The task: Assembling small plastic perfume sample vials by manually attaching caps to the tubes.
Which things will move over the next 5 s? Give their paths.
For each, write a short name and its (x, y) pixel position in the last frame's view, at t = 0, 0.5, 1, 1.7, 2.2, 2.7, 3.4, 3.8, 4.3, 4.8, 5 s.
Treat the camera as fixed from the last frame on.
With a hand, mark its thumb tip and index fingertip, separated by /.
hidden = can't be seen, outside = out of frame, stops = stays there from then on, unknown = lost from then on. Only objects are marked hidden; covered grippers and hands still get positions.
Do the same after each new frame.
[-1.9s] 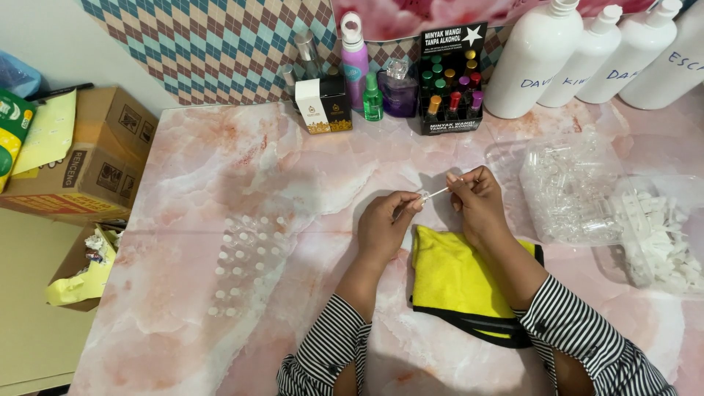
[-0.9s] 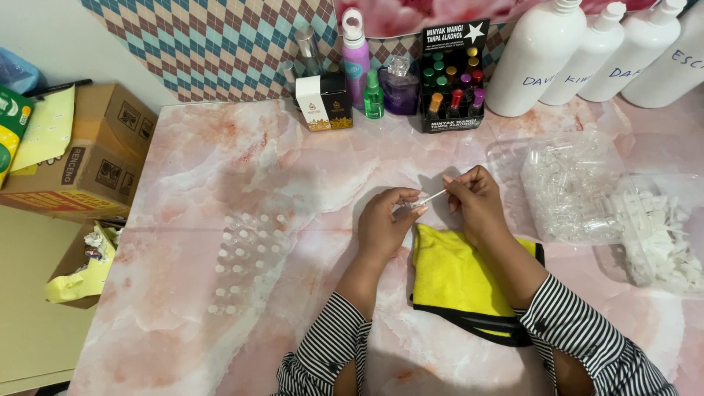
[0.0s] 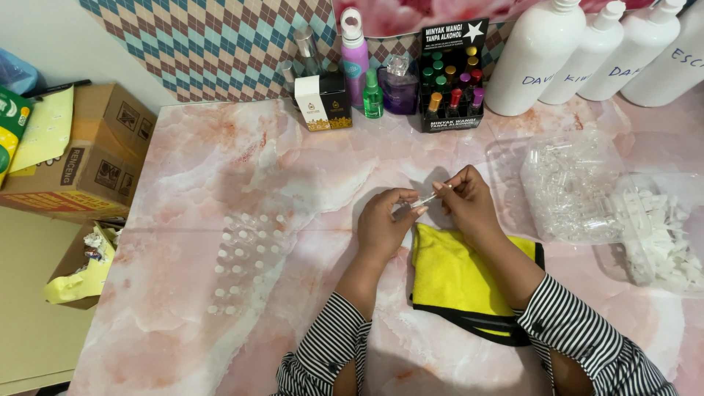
white cotton swab: (429, 198) (432, 195) (441, 189) (431, 198) (443, 188) (428, 196) (430, 196) (441, 192) (429, 195) (429, 202) (431, 207)
small clear vial: (412, 205) (414, 201) (418, 196) (411, 205) (416, 197) (413, 201) (411, 201) (415, 199) (411, 202) (404, 189) (405, 189)
left hand: (423, 210)/(417, 196) (421, 203)/(418, 195) (407, 192)/(415, 191) (423, 212)/(416, 193) (422, 208)/(415, 193) (408, 193)/(416, 192) (419, 201)/(415, 191) (420, 205)/(414, 190) (422, 209)/(414, 192) (399, 191)/(405, 178) (400, 190)/(407, 180)
right hand: (436, 182)/(451, 187) (439, 180)/(453, 186) (452, 171)/(465, 178) (439, 180)/(454, 185) (457, 169)/(471, 177) (437, 182)/(450, 187) (438, 180)/(452, 187) (455, 172)/(469, 181) (434, 183)/(450, 188) (433, 192)/(446, 190) (435, 198)/(445, 187)

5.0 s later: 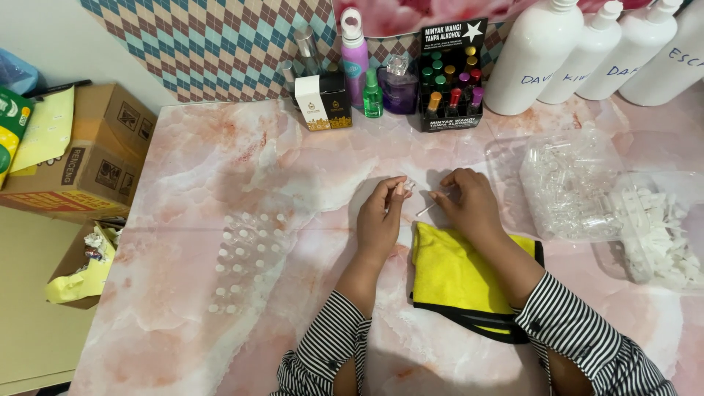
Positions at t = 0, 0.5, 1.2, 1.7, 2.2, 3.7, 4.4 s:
white cotton swab: (431, 206) (448, 206) hidden hidden hidden hidden hidden
small clear vial: (405, 188) (402, 186) (415, 202) (408, 192) (415, 200) (410, 194) (414, 192)
yellow cloth with black trim: (468, 278) (470, 280) (471, 263) stops
left hand: (400, 189)/(407, 179) (394, 187)/(403, 178) (420, 196)/(423, 193) (404, 189)/(413, 179) (423, 195)/(422, 188) (409, 189)/(415, 182) (414, 192)/(420, 180)
right hand: (435, 197)/(445, 186) (420, 245)/(421, 233) (428, 201)/(432, 201) (412, 214)/(417, 212) (426, 200)/(429, 202) stops

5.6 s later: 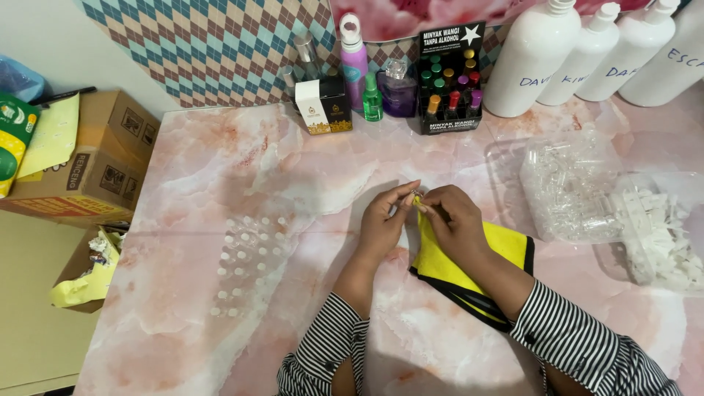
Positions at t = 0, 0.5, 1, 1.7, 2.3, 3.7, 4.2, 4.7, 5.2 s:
small clear vial: (412, 198) (413, 201) (413, 198) (409, 200) (410, 203) (400, 203) (448, 196) (474, 198) (500, 199)
yellow cloth with black trim: (469, 265) (467, 263) (469, 262) (467, 265) (468, 263) (459, 274) (468, 281) stops
left hand: (413, 197)/(420, 182) (413, 196)/(420, 188) (407, 194)/(417, 185) (409, 195)/(420, 189) (405, 192)/(415, 180) (411, 194)/(413, 184) (452, 200)/(454, 187) (636, 243)/(639, 233) (648, 250)/(651, 241)
right hand: (420, 204)/(423, 205) (424, 201)/(427, 202) (427, 198)/(430, 198) (419, 205)/(422, 206) (421, 203)/(425, 204) (403, 232)/(406, 228) (456, 222)/(458, 208) (623, 249)/(617, 224) (641, 243)/(634, 227)

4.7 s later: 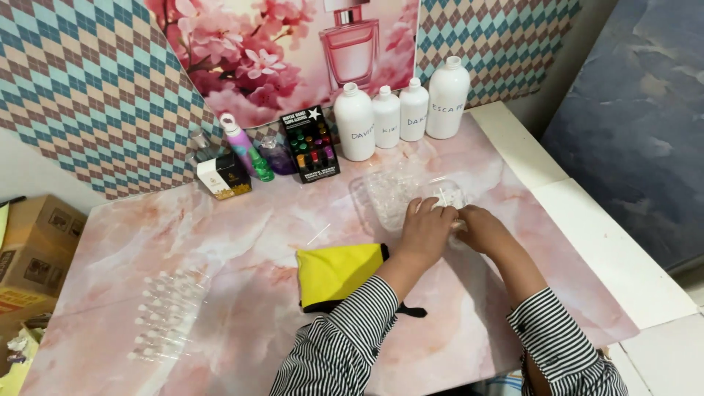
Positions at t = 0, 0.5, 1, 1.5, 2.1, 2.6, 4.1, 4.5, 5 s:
small clear vial: (337, 216) (355, 214) (373, 211) (308, 238) (299, 235) (300, 235) (299, 240) (268, 262) (206, 300)
small white vial cap: hidden (459, 212) (407, 206) (322, 221) (306, 229) (309, 229) (307, 231) (269, 253) (205, 292)
left hand: (452, 225)/(452, 218) (455, 226)/(456, 220) (375, 219)/(372, 205) (308, 241)/(309, 231) (300, 234)/(300, 225) (303, 235)/(300, 229) (301, 243)/(299, 228) (268, 272)/(259, 256) (215, 322)/(197, 308)
right hand: (460, 234)/(454, 218) (465, 226)/(459, 216) (407, 212)/(403, 200) (322, 220)/(322, 209) (313, 231)/(302, 219) (313, 225)/(317, 218) (308, 234)/(311, 225) (276, 257)/(269, 246) (212, 300)/(206, 289)

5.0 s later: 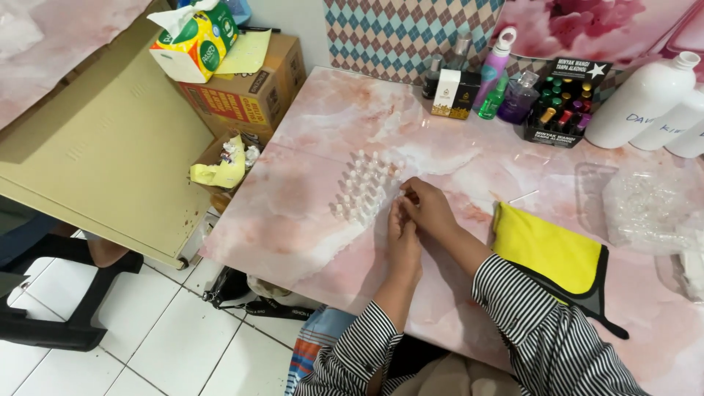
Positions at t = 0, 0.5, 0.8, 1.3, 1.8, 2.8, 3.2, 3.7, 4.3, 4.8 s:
left hand: (414, 220)/(394, 199) (405, 218)/(386, 203) (406, 216)/(386, 201) (414, 217)/(392, 205) (503, 239)/(499, 219) (638, 218)/(643, 201) (635, 218)/(642, 208) (651, 217)/(656, 198) (527, 173)/(520, 163) (524, 171)/(525, 161)
right hand: (402, 199)/(403, 187) (393, 199)/(390, 190) (395, 199)/(392, 189) (452, 191)/(455, 176) (523, 214)/(523, 205) (627, 219)/(627, 203) (643, 216)/(637, 204) (674, 201)/(664, 197) (542, 193)/(540, 182) (528, 204)/(526, 193)

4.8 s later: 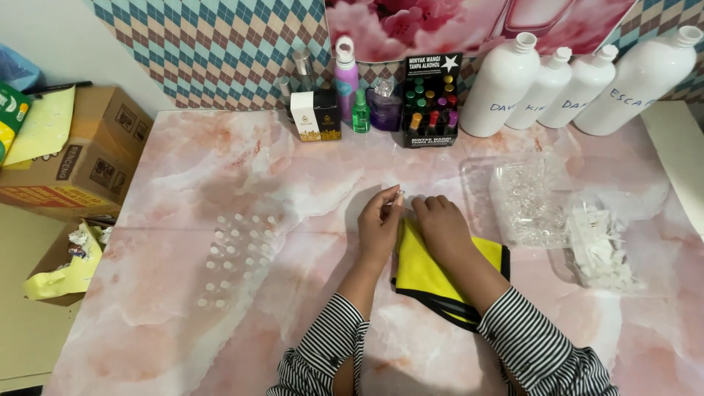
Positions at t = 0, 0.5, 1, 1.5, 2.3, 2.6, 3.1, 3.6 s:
white cotton swab: hidden (438, 191) (434, 193) (419, 199) (420, 199) (422, 199) (424, 195) (418, 198)
left hand: (399, 199)/(399, 186) (408, 205)/(407, 194) (413, 208)/(410, 197) (410, 209)/(405, 194) (409, 204)/(402, 195) (401, 198)/(401, 192) (397, 194)/(407, 197) (411, 203)/(410, 190)
right hand: (422, 220)/(417, 209) (432, 201)/(451, 178) (436, 190)/(452, 178) (428, 195)/(435, 190) (429, 195)/(438, 194) (435, 192)/(441, 190) (438, 187)/(445, 191) (432, 189)/(441, 193)

